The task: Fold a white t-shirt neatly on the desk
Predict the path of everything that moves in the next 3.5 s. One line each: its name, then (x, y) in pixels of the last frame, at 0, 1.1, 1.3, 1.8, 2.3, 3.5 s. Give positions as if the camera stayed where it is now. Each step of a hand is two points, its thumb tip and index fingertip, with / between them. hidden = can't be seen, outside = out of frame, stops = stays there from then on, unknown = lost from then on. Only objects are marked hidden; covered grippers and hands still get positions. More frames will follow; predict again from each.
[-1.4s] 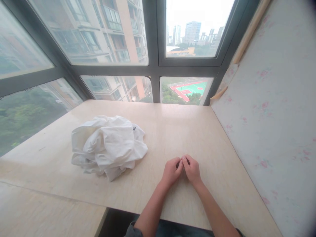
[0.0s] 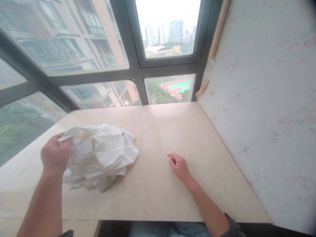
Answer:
white t-shirt with small logo: (98, 147) (156, 150) (158, 149) (161, 158) (165, 161) (174, 151)
left hand: (74, 137)/(72, 136) (140, 155)/(134, 146) (142, 164)/(140, 156) (121, 160)/(122, 154) (128, 158)/(128, 155) (158, 174)/(159, 167)
right hand: (171, 159)/(168, 158) (183, 151)/(185, 145) (178, 151)/(180, 143) (208, 128)/(208, 124) (193, 133)/(195, 127) (161, 168)/(159, 162)

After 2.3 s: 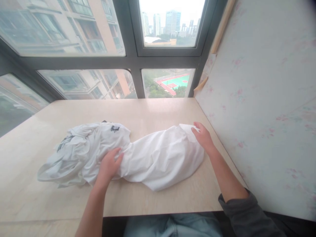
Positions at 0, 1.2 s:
white t-shirt with small logo: (162, 157) (173, 147)
left hand: (123, 154)/(123, 151) (158, 170)/(159, 162)
right hand: (192, 128)/(192, 123) (160, 164)/(158, 157)

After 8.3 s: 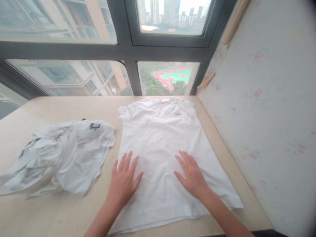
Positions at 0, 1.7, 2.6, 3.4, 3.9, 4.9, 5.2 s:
white t-shirt with small logo: (160, 153) (160, 153) (164, 159) (162, 156) (163, 154) (157, 147) (157, 147)
left hand: (138, 171)/(136, 157) (120, 206)/(118, 200) (145, 136)/(141, 129) (152, 129)/(148, 122) (151, 128)/(147, 121) (209, 121)/(206, 117) (200, 117)/(202, 117)
right hand: (177, 172)/(176, 156) (227, 170)/(222, 164) (203, 116)/(204, 115) (189, 104)/(192, 101) (187, 101)/(187, 98) (195, 104)/(195, 103) (200, 99)/(198, 98)

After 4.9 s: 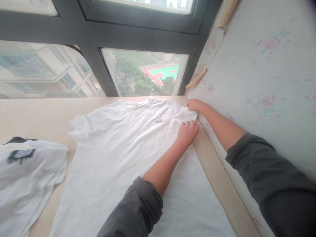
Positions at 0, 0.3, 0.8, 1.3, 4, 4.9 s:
white t-shirt with small logo: (138, 165) (138, 166) (133, 168) (147, 177) (153, 173) (149, 171)
left hand: (200, 132)/(197, 126) (190, 126)/(192, 126) (169, 133)/(170, 136) (164, 139)/(166, 135) (127, 225)/(133, 207) (95, 141)/(96, 144)
right hand: (184, 109)/(184, 107) (189, 102)/(187, 101) (171, 100)/(169, 101) (166, 117)/(164, 112) (153, 116)/(150, 111) (112, 115)/(112, 116)

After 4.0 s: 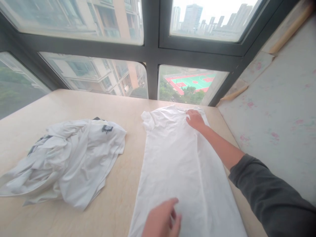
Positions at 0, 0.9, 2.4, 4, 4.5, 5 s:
white t-shirt with small logo: (180, 168) (174, 165) (177, 162) (176, 166) (197, 169) (196, 174)
left hand: (168, 195)/(170, 185) (144, 128)/(143, 131) (157, 139)/(157, 134) unknown
right hand: (187, 118)/(185, 114) (154, 111)/(153, 112) (160, 109)/(160, 105) (155, 114)/(156, 112) (184, 112)/(182, 109) (208, 162)/(203, 152)

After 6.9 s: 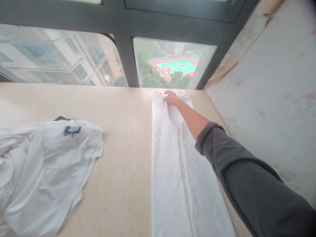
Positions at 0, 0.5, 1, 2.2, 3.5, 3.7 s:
white t-shirt with small logo: (180, 158) (180, 159) (182, 162) (186, 169) (183, 167) (182, 162)
right hand: (165, 101)/(164, 95) (161, 95)/(158, 89) (175, 120)/(173, 111) outside (192, 145)/(189, 139) (180, 127)/(178, 122)

